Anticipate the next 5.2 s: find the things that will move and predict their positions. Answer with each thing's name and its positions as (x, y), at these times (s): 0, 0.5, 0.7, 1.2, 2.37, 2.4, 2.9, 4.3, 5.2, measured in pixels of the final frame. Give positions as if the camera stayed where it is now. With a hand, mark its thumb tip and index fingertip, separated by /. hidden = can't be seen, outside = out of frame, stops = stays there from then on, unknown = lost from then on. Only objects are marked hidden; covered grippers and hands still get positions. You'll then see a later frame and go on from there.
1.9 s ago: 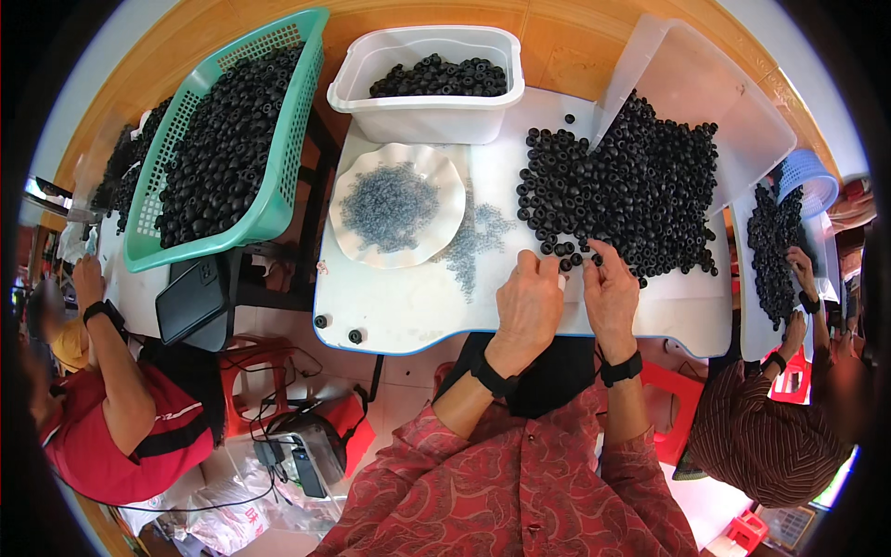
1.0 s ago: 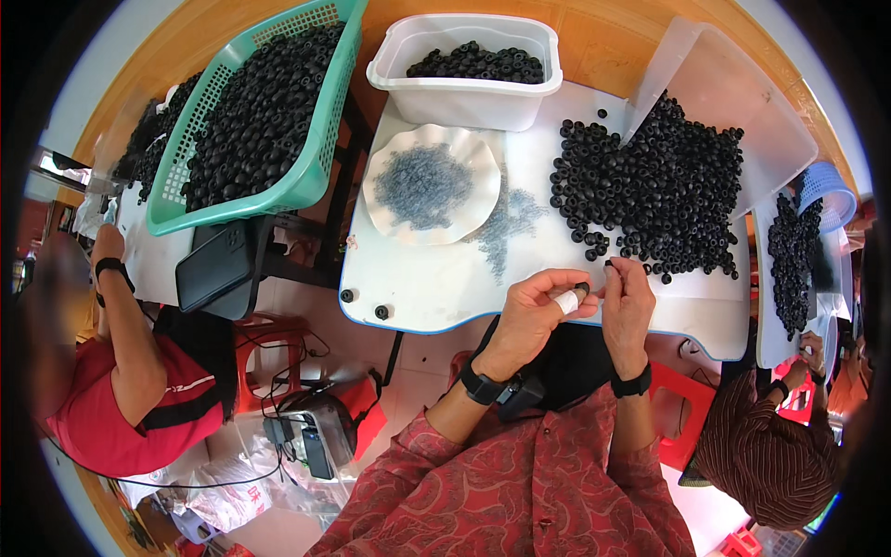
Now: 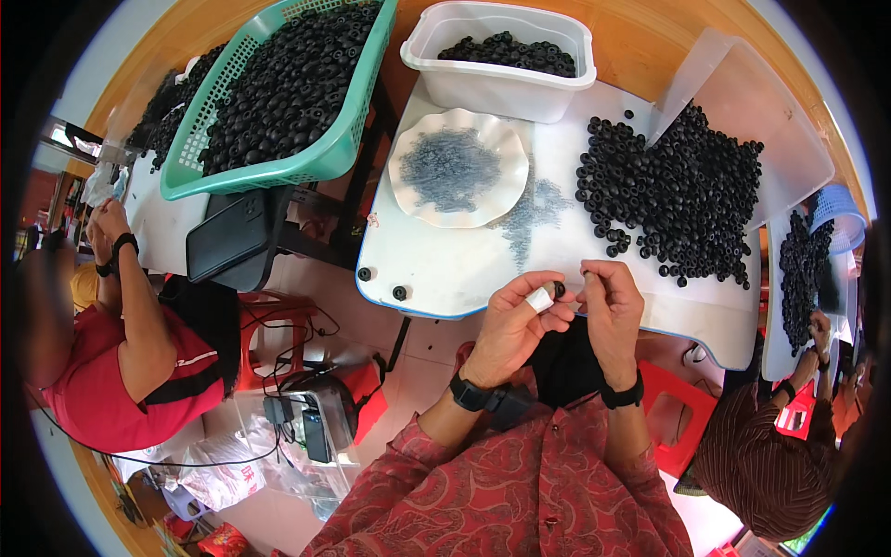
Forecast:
black round plastic shell: (558, 290) (542, 284) (542, 284) (541, 284) (554, 287) (554, 287) (559, 291) (568, 295) (567, 296)
left hand: (544, 290)/(560, 275) (527, 287)/(542, 271) (528, 286)/(542, 270) (527, 285)/(541, 269) (543, 286)/(554, 271) (544, 287)/(555, 272) (549, 290)/(560, 275) (555, 295)/(568, 280) (556, 299)/(568, 285)
right hand: (589, 277)/(585, 270) (568, 237)/(570, 226) (561, 234)/(565, 221) (570, 244)/(573, 237) (574, 293)/(572, 288) (574, 293)/(572, 288) (581, 300)/(579, 295) (589, 302)/(584, 292) (590, 302)/(594, 277)

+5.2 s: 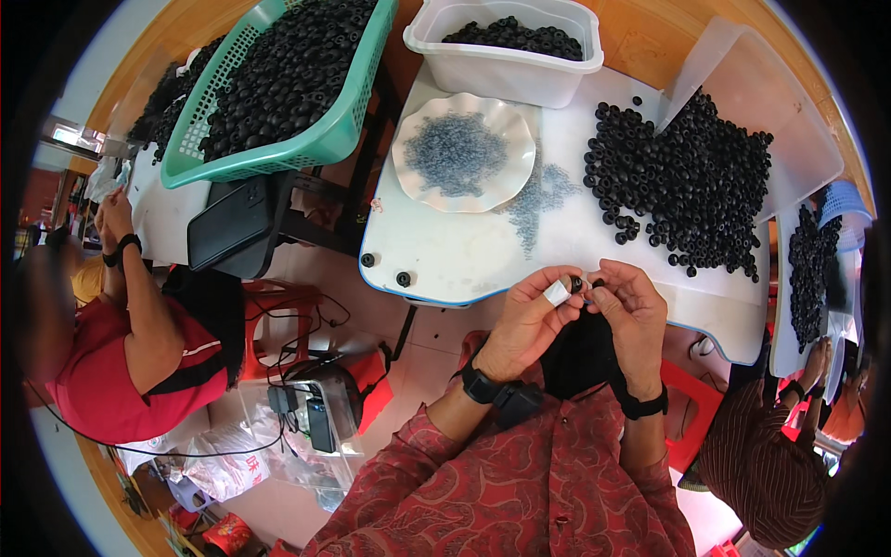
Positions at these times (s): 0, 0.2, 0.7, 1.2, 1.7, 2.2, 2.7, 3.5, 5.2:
black round plastic shell: (575, 284) (576, 282) (579, 283) (583, 286) (584, 285) (585, 285) (588, 287) (583, 286) (590, 296)
right hand: (599, 290)/(602, 265) (601, 289)/(604, 262) (602, 289)/(602, 269) (602, 290)/(601, 269) (606, 287)/(603, 274) (602, 292)/(603, 278) (598, 293)/(600, 279) (593, 295)/(596, 284) (597, 306)/(603, 295)

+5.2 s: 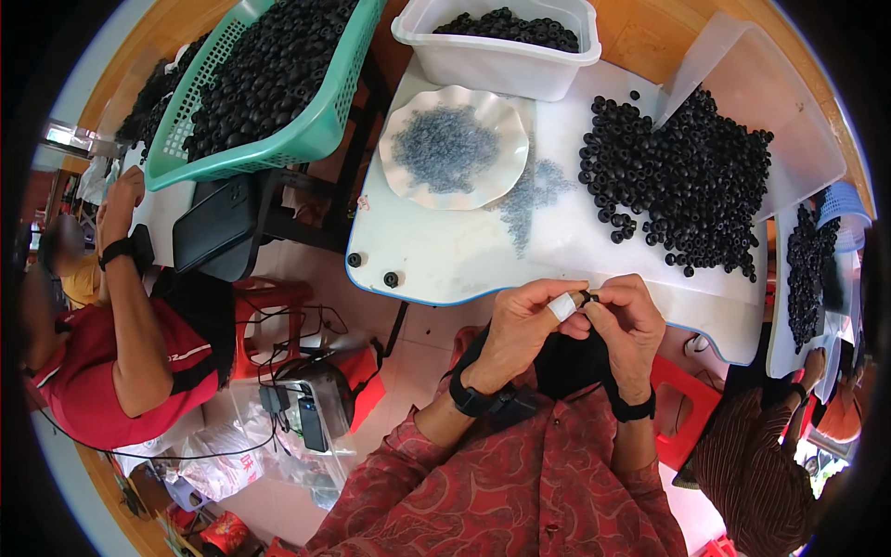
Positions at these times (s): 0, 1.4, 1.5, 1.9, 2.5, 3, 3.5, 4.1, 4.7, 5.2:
black round plastic shell: (585, 297) hidden hidden hidden hidden hidden (582, 298) (575, 300) (588, 307) (590, 315)
left hand: (571, 298)/(582, 283) (582, 303)/(591, 295) (582, 303)/(591, 295) (580, 301)/(591, 290) (581, 296)/(592, 288) (581, 300)/(592, 290) (567, 293)/(583, 288) (560, 300)/(578, 293) (580, 314)/(592, 295) (587, 343)/(601, 300)
right hand: (592, 307)/(598, 296) (589, 314)/(592, 305) (589, 315)/(592, 306) (592, 313)/(593, 304) (589, 310)/(590, 293) (587, 309)/(592, 300) (598, 316)/(601, 296) (596, 315)/(597, 286) (560, 319)/(580, 277) (547, 344)/(585, 280)

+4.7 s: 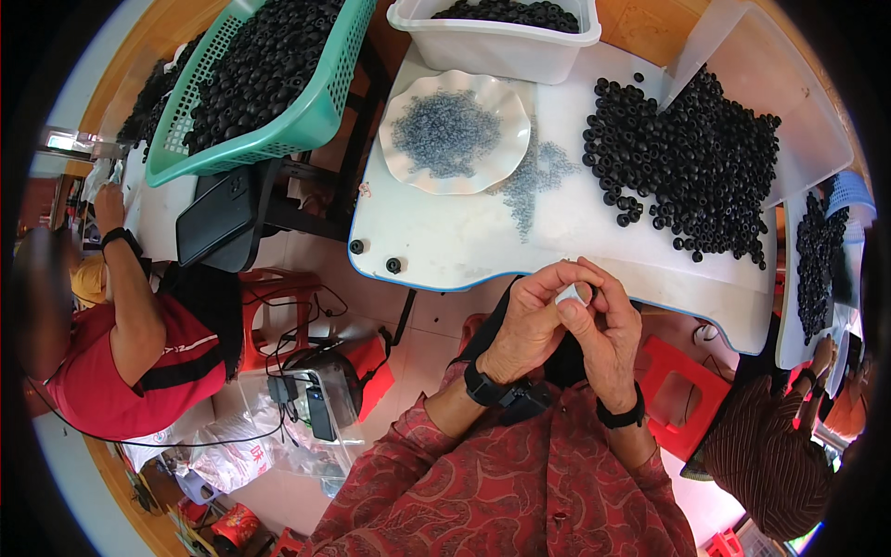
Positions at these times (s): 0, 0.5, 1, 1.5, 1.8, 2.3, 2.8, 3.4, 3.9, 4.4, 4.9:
left hand: (585, 300)/(597, 280) (592, 329)/(606, 285) (586, 318)/(603, 287) (578, 321)/(596, 289) (559, 310)/(589, 278) (560, 305)/(586, 282) (584, 298)/(598, 275) (590, 287)/(602, 261) (590, 291)/(604, 265) (585, 283)/(597, 264) (590, 287)/(604, 268)
right hand: (565, 305)/(585, 262) (550, 330)/(589, 265) (562, 316)/(587, 263) (549, 322)/(588, 260) (569, 331)/(607, 273) (586, 313)/(604, 294) (584, 307)/(593, 295) (599, 293)/(602, 280) (606, 294)/(614, 279) (603, 295)/(605, 282) (619, 289)/(616, 279)

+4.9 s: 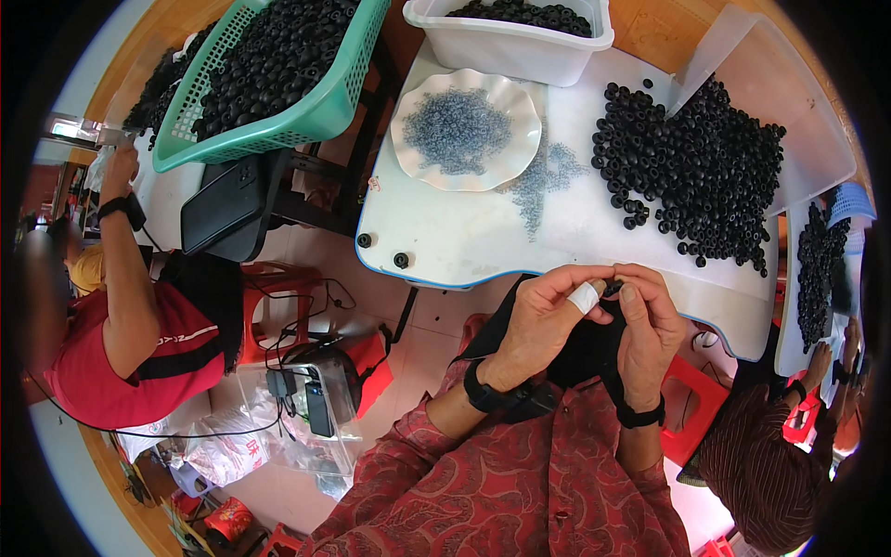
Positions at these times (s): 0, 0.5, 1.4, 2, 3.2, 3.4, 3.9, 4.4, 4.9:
black round plastic shell: (611, 288) (609, 284) (605, 288) (601, 286) (604, 288) (604, 287) (595, 286) (590, 286) hidden
small black plastic plunger: hidden hidden (616, 285) (618, 287) (614, 289) (613, 289) (601, 288) (595, 287) hidden
left hand: (597, 287)/(611, 269) (593, 285)/(606, 271) (590, 281)/(606, 275) (584, 276)/(604, 270) (591, 284)/(606, 271) (592, 285)/(606, 271) (583, 281)/(596, 270) (578, 282)/(590, 271) (582, 288)/(590, 273)
right hand: (625, 290)/(622, 279) (616, 290)/(619, 277) (619, 291)/(617, 279) (622, 291)/(622, 280) (617, 293)/(621, 280) (617, 292)/(622, 282) (606, 292)/(610, 279) (595, 296)/(601, 283) (589, 301)/(596, 289)

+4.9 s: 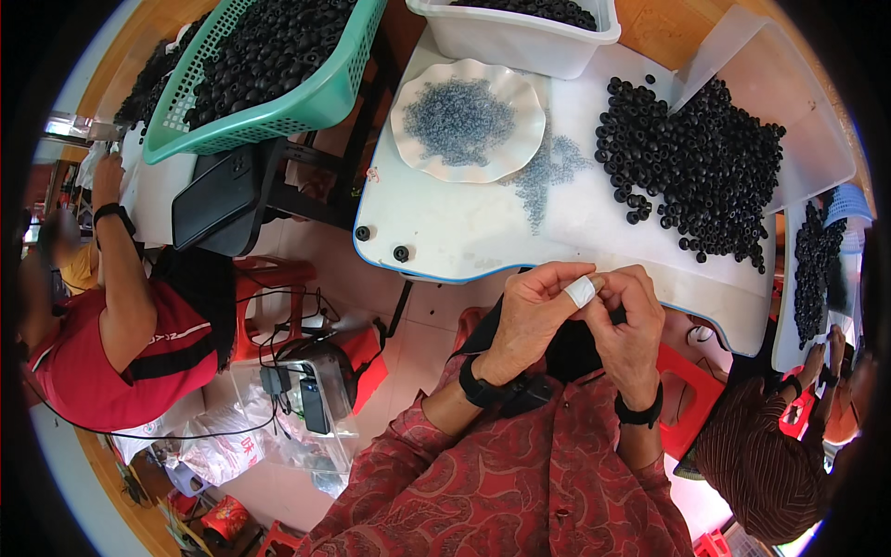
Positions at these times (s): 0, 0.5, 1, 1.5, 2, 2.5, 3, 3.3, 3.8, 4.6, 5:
black round plastic shell: hidden hidden hidden (590, 284) (607, 308) (608, 302) (609, 305) (619, 316) (628, 319) (625, 316) (623, 314)
left hand: (587, 283)/(594, 268) (590, 283)/(600, 271) (594, 287)/(601, 273) (576, 279)/(595, 273) (593, 324)/(591, 310) (601, 311)/(608, 299) (614, 327)/(625, 296) (613, 330)/(630, 311) (622, 337)/(641, 313) (596, 336)/(618, 299) (602, 311)/(627, 287)
right hand: (593, 295)/(601, 284) (593, 298)/(599, 289) (597, 299)/(601, 291) (574, 306)/(598, 255) (571, 322)/(606, 254) (586, 318)/(606, 259) (574, 323)/(605, 264) (579, 330)/(612, 267) (585, 336)/(632, 266) (597, 353)/(609, 330) (623, 325)/(628, 301)

